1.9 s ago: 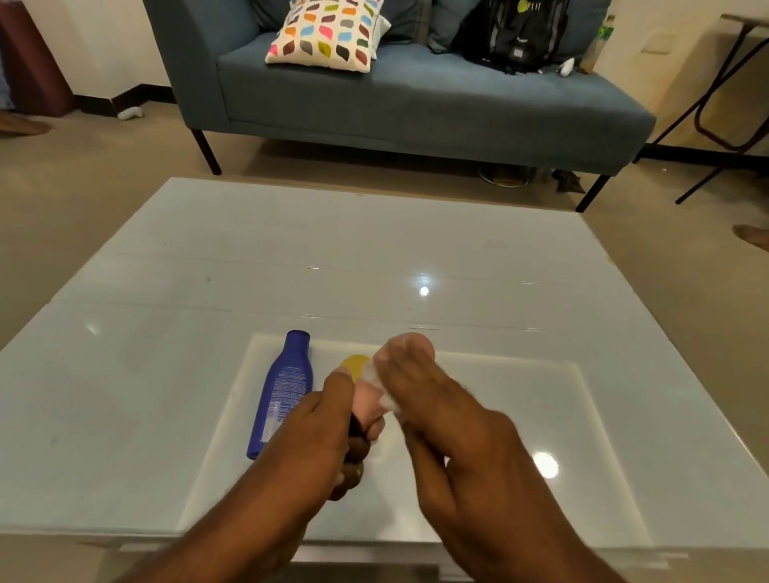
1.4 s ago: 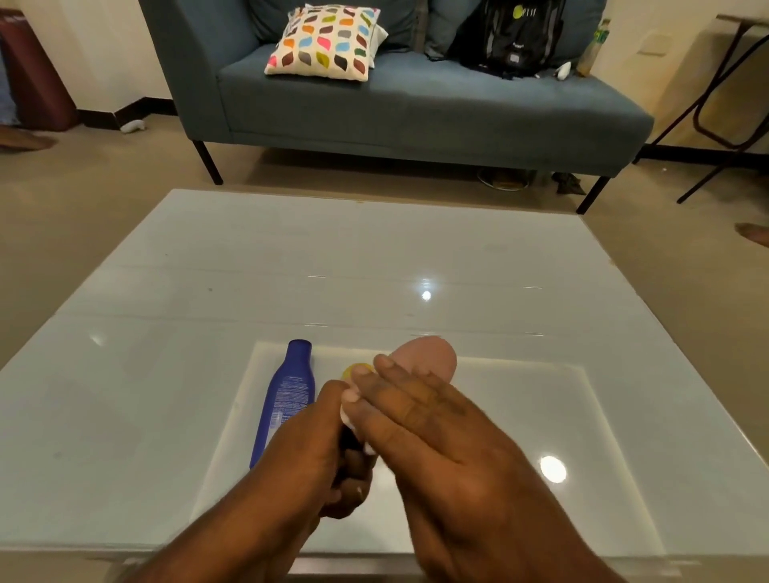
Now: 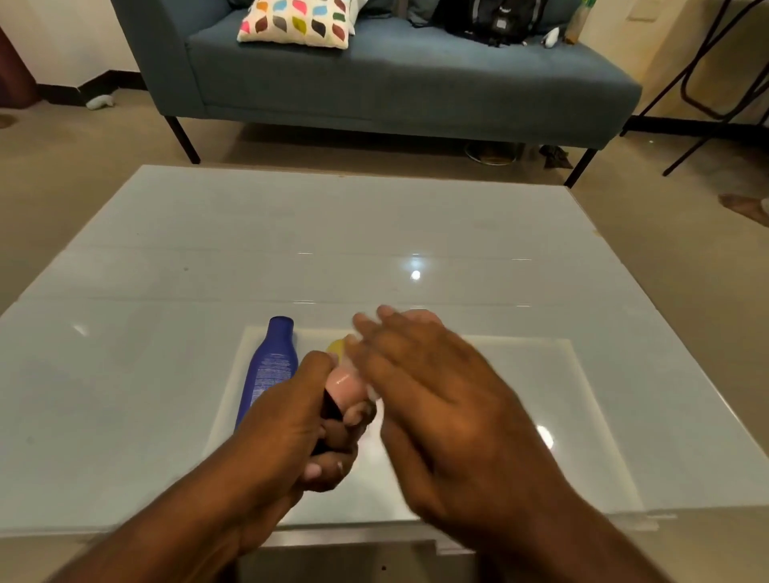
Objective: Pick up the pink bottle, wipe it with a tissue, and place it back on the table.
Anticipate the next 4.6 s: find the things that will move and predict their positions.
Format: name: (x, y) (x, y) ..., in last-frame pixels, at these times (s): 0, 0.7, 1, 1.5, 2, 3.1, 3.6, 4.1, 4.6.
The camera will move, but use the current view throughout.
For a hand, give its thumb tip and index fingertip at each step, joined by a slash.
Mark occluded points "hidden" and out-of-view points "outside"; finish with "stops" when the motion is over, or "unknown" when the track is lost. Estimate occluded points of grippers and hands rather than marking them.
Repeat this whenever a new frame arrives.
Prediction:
pink bottle: (367, 368) (392, 342) (372, 352) (357, 336) (372, 341) (375, 348) (381, 348) (400, 362) (402, 371)
white tissue: hidden hidden (419, 319) (361, 374) (384, 380) (404, 346) (428, 338) (463, 323) (447, 338)
left hand: (344, 351)/(357, 427) (341, 357)/(352, 417) (332, 353)/(341, 418) (315, 338)/(334, 405) (336, 344)/(350, 416) (341, 354)/(354, 419) (345, 353)/(357, 420) (374, 373)/(354, 401) (378, 374)/(368, 329)
right hand: (394, 399)/(360, 337) (382, 420)/(347, 357) (437, 365)/(425, 295) (402, 391)/(378, 345) (385, 389)/(395, 366) (408, 342)/(420, 336) (430, 325)/(439, 319) (468, 304)/(470, 302) (453, 346)/(447, 335)

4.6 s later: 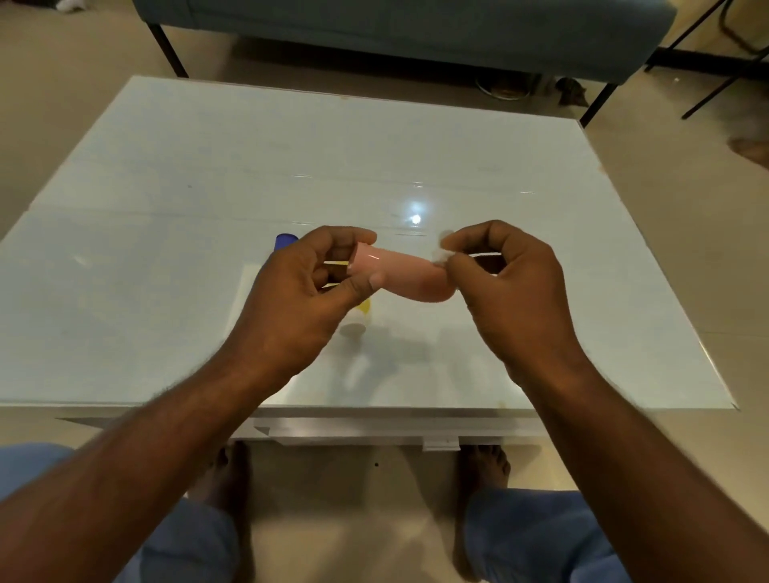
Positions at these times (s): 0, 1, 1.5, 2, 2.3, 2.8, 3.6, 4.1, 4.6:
pink bottle: (404, 274) (395, 248) (383, 270) (392, 303) (394, 301) (390, 300) (377, 263) (400, 258) (399, 276)
white tissue: (446, 248) (450, 243) (394, 251) (391, 265) (388, 267) (398, 271) (379, 245) (425, 239) (438, 242)
left hand: (382, 274)/(373, 236) (387, 275)/(360, 243) (370, 257)/(363, 227) (382, 266)/(382, 240) (378, 265)/(379, 240) (374, 261)/(382, 239) (334, 243)/(355, 229) (354, 242)/(360, 225) (362, 242)/(375, 230)
right hand: (451, 256)/(446, 245) (456, 245)/(452, 225) (403, 257)/(401, 229) (397, 258)/(398, 250) (393, 256)/(396, 249) (409, 251)/(408, 252) (379, 274)/(386, 235) (411, 250)/(407, 232) (417, 239)/(424, 290)

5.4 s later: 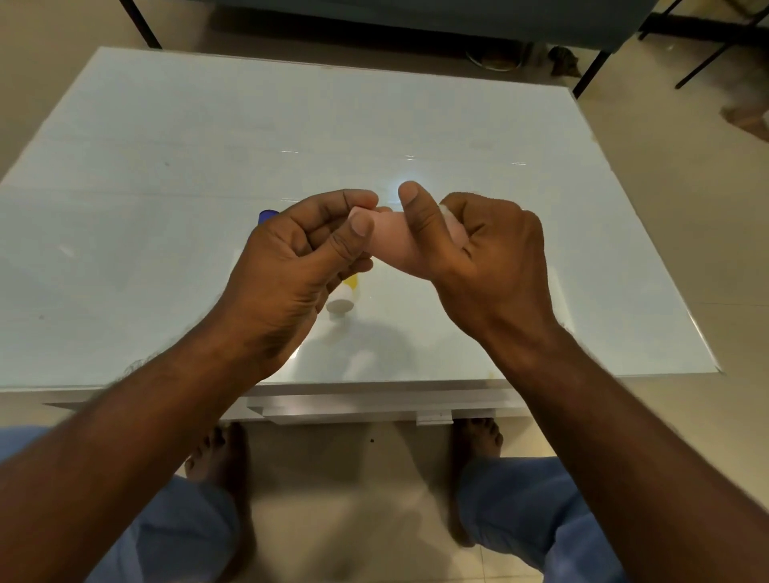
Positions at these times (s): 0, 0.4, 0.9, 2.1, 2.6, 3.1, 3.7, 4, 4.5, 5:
pink bottle: (404, 243) (411, 259) (412, 248) (387, 240) (414, 296) (395, 246) (404, 254) (400, 260) (399, 261) (357, 257)
white tissue: (446, 213) (453, 215) (417, 210) (418, 199) (436, 239) (437, 241) (436, 273) (436, 289) (409, 274) (380, 258)
left hand: (359, 224)/(372, 204) (376, 245)/(383, 225) (368, 239)/(376, 231) (398, 261)/(402, 282) (435, 328)/(433, 325) (398, 272)/(390, 282) (384, 257)/(389, 223) (385, 288)/(391, 235) (386, 283)/(388, 248) (370, 263)/(358, 228)
right hand: (413, 190)/(443, 257) (412, 180)/(434, 245) (436, 175)/(410, 208) (389, 213)/(395, 208) (406, 208)/(398, 191) (408, 232)/(411, 182) (428, 196)/(412, 258) (413, 207)/(410, 245) (455, 183)/(448, 229) (389, 282)/(359, 188)

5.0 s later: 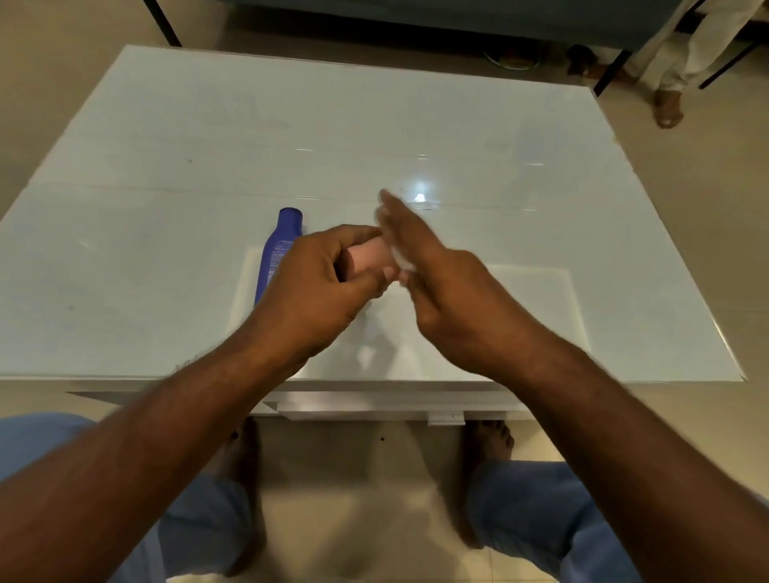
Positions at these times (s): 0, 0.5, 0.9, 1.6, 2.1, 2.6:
pink bottle: (377, 256) (373, 264) (379, 268) (404, 256) (386, 252) (370, 258)
white tissue: (401, 257) (395, 259) (399, 263) (453, 237) (417, 242) (390, 247)
left hand: (391, 262)/(379, 227) (397, 266)/(395, 247) (403, 273)/(404, 258) (408, 264)/(394, 226) (399, 254)/(391, 228) (398, 257)/(393, 238)
right hand: (409, 281)/(383, 187) (397, 263)/(385, 252) (401, 264)/(385, 259) (440, 234)/(426, 232) (411, 233)/(403, 227) (395, 256)/(390, 240)

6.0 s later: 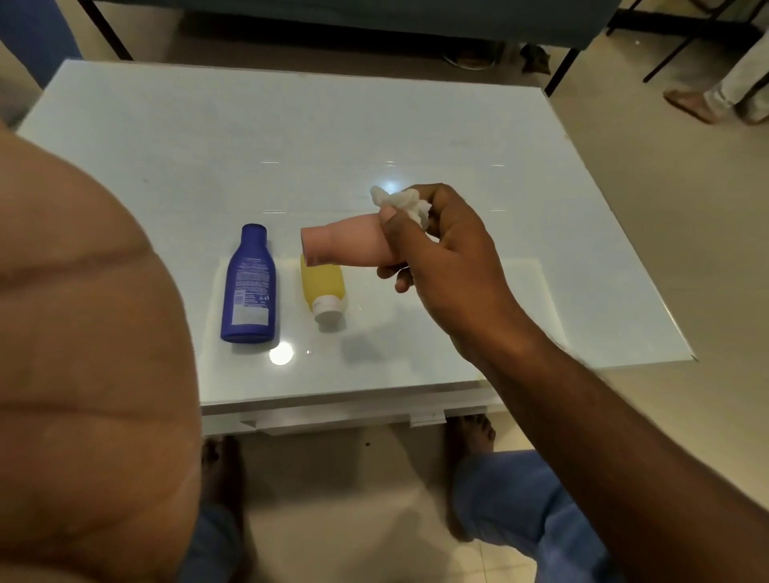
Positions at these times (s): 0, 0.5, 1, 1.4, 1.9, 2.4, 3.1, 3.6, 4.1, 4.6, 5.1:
pink bottle: (358, 242) (354, 243) (356, 244) (362, 270) (341, 244) (357, 252) (356, 245) (353, 271) (346, 257) (350, 250) (356, 251)
white tissue: (404, 204) (399, 204) (400, 204) (373, 225) (367, 223) (384, 221) (401, 231) (366, 250) (362, 259) (393, 237) (403, 247)
right hand: (391, 208)/(392, 208) (388, 210)/(387, 209) (390, 207)/(389, 207) (375, 235)/(366, 215) (394, 247)/(371, 200) (399, 240)/(386, 215) (408, 243)/(402, 226) (392, 257)/(372, 248) (364, 274)/(355, 259) (394, 240)/(390, 223) (398, 240)/(388, 232)

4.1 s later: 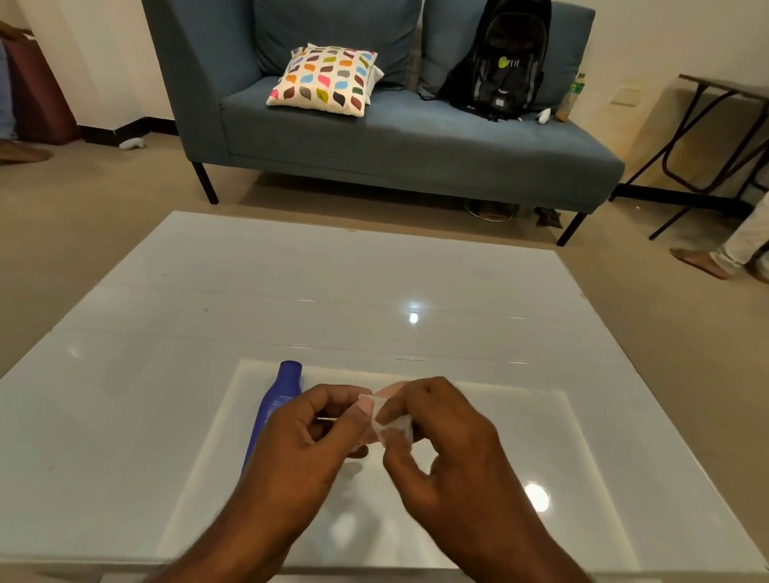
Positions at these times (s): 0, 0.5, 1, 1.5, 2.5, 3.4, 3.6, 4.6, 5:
pink bottle: (375, 415) (380, 410) (386, 413) (327, 465) (338, 471) (331, 462) (329, 470) (319, 452) (325, 456)
white tissue: (390, 422) (421, 399) (429, 411) (340, 445) (350, 433) (345, 452) (346, 454) (349, 487) (354, 486)
left hand: (364, 402)/(366, 392) (391, 432)/(378, 391) (387, 424)/(379, 387) (324, 384)/(354, 379) (318, 385)/(364, 381) (321, 380)/(367, 381) (317, 386)/(363, 387) (316, 372)/(355, 376) (324, 376)/(364, 374)
right hand: (390, 436)/(384, 423) (421, 401)/(419, 387) (426, 402)/(416, 395) (361, 458)/(346, 453) (364, 444)/(354, 438) (364, 460)/(352, 455) (362, 455)/(350, 451) (338, 493)/(337, 471) (343, 490)/(339, 480)

